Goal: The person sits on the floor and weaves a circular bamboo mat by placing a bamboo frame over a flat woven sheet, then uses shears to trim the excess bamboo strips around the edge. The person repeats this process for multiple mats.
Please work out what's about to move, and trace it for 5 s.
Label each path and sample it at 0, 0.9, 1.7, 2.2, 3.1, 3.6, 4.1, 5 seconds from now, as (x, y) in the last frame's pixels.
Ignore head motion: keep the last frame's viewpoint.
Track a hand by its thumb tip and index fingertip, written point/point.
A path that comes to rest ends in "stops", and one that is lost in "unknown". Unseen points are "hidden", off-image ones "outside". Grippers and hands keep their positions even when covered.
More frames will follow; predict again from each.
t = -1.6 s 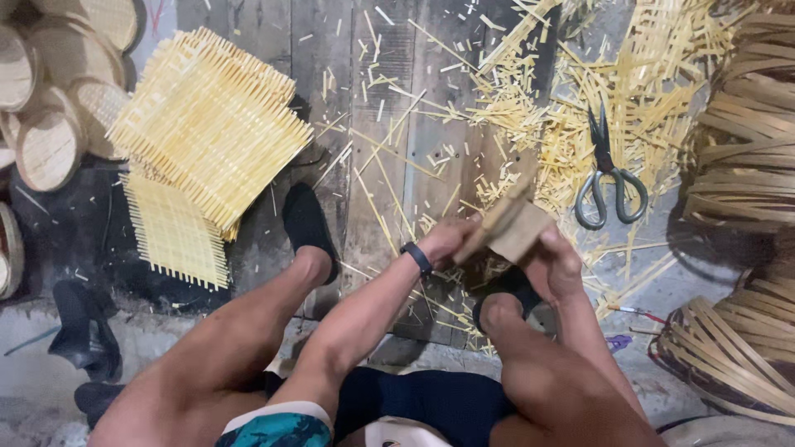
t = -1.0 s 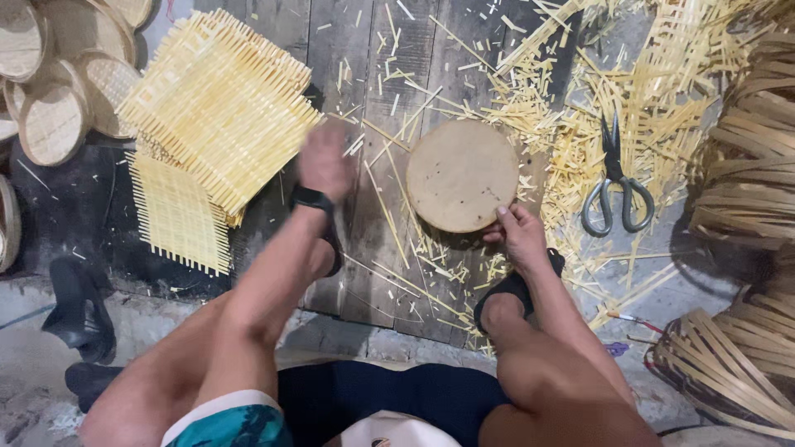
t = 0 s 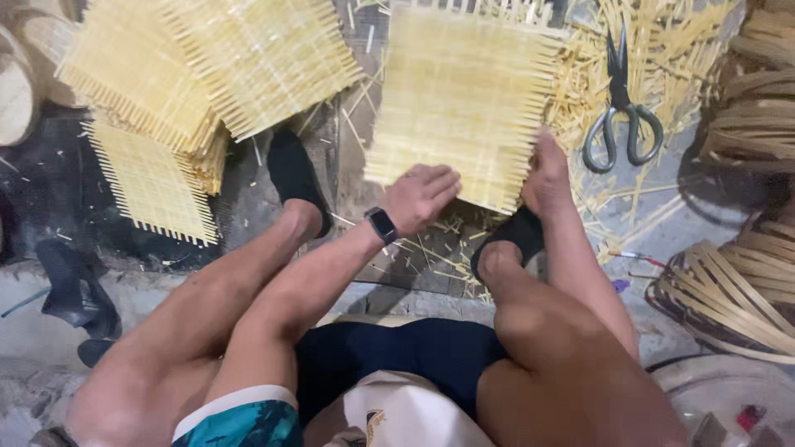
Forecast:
woven bamboo sheet: (462, 106) (459, 110) (463, 142) stops
woven bamboo sheet: (263, 47) (263, 47) (272, 58) (271, 99) stops
bamboo hoop frame: hidden hidden hidden hidden hidden (509, 134) (484, 149) (472, 119)
left hand: (445, 191)/(458, 176) (392, 126)/(384, 123) (348, 108)/(307, 94) (388, 106)/(382, 92) (555, 227)/(571, 195) (343, 78)/(369, 109) (372, 60)/(383, 95) (407, 111)/(402, 104)
right hand: (530, 139)/(516, 136) (504, 143)/(512, 130) outside outside outside/(781, 206) (649, 87)/(614, 94) (623, 102)/(583, 135) (542, 122)/(548, 114)

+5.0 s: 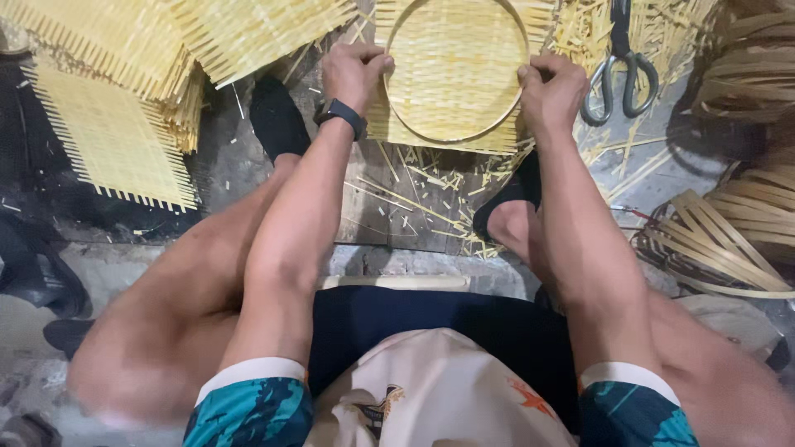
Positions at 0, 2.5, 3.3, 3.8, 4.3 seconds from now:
woven bamboo sheet: (457, 68) (470, 45) (448, 40) (445, 58) (465, 67)
left hand: (388, 59)/(382, 53) outside outside/(423, 3) (396, 46)/(391, 52) (424, 44)/(411, 22)
right hand: (526, 70)/(532, 63) (416, 133)/(418, 82) outside (403, 7)/(434, 7) outside

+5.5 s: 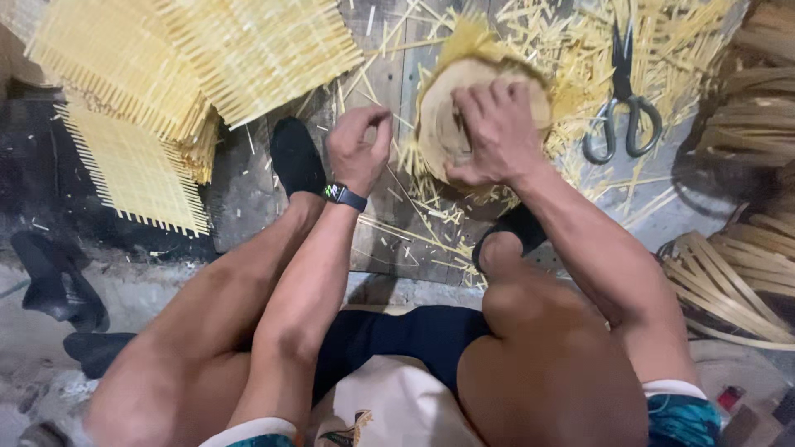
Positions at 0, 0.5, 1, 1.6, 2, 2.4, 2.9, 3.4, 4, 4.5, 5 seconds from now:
woven bamboo sheet: (470, 47) (494, 28) (484, 49) (487, 50) (489, 35) (434, 54) (430, 53) (440, 49) (456, 43) (483, 48) (506, 63)
large metal shears: (621, 93) (621, 93) (608, 88) (620, 124) (540, 144) (566, 185) (557, 141) (550, 121) (547, 121) (550, 130) (556, 126)
left hand: (384, 122)/(383, 117) (376, 110)/(371, 103) (475, 172)/(490, 105) (456, 147)/(495, 111) (469, 164)/(493, 109) (478, 155)/(476, 93) (477, 157)/(484, 113) (473, 159)/(488, 120) (463, 158)/(478, 107) (487, 151)/(446, 83) (474, 172)/(473, 86)
right hand: (446, 168)/(460, 101) (454, 153)/(476, 88) (584, 111)/(617, 97) (587, 165)/(599, 159) (524, 165)/(527, 180) (545, 196)/(574, 187) (556, 168)/(577, 163) (560, 144)/(586, 137) (555, 145)/(578, 140) (560, 146)/(579, 142) (556, 145)/(586, 135)

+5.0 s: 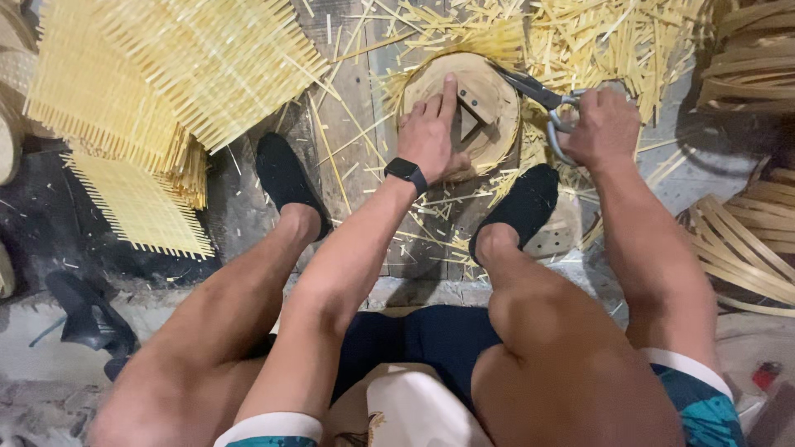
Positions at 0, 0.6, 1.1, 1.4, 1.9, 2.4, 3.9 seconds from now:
woven bamboo sheet: (478, 43) (446, 56) (424, 57) (408, 81) (416, 75) (421, 69) (458, 63)
large metal shears: (550, 99) (532, 97) (535, 94) (524, 90) (525, 91) (531, 110) (537, 94)
left hand: (462, 161)/(447, 74) (444, 157)/(470, 87) (468, 156)/(438, 76) (459, 166)/(455, 80) (448, 170)/(475, 90) (485, 152)/(424, 96) (447, 169)/(475, 105)
right hand: (550, 120)/(581, 106) (550, 118)/(574, 109) (557, 110)/(575, 102) (548, 108)/(574, 98) (552, 112)/(569, 103) (539, 130)/(567, 117) (561, 111)/(575, 101)

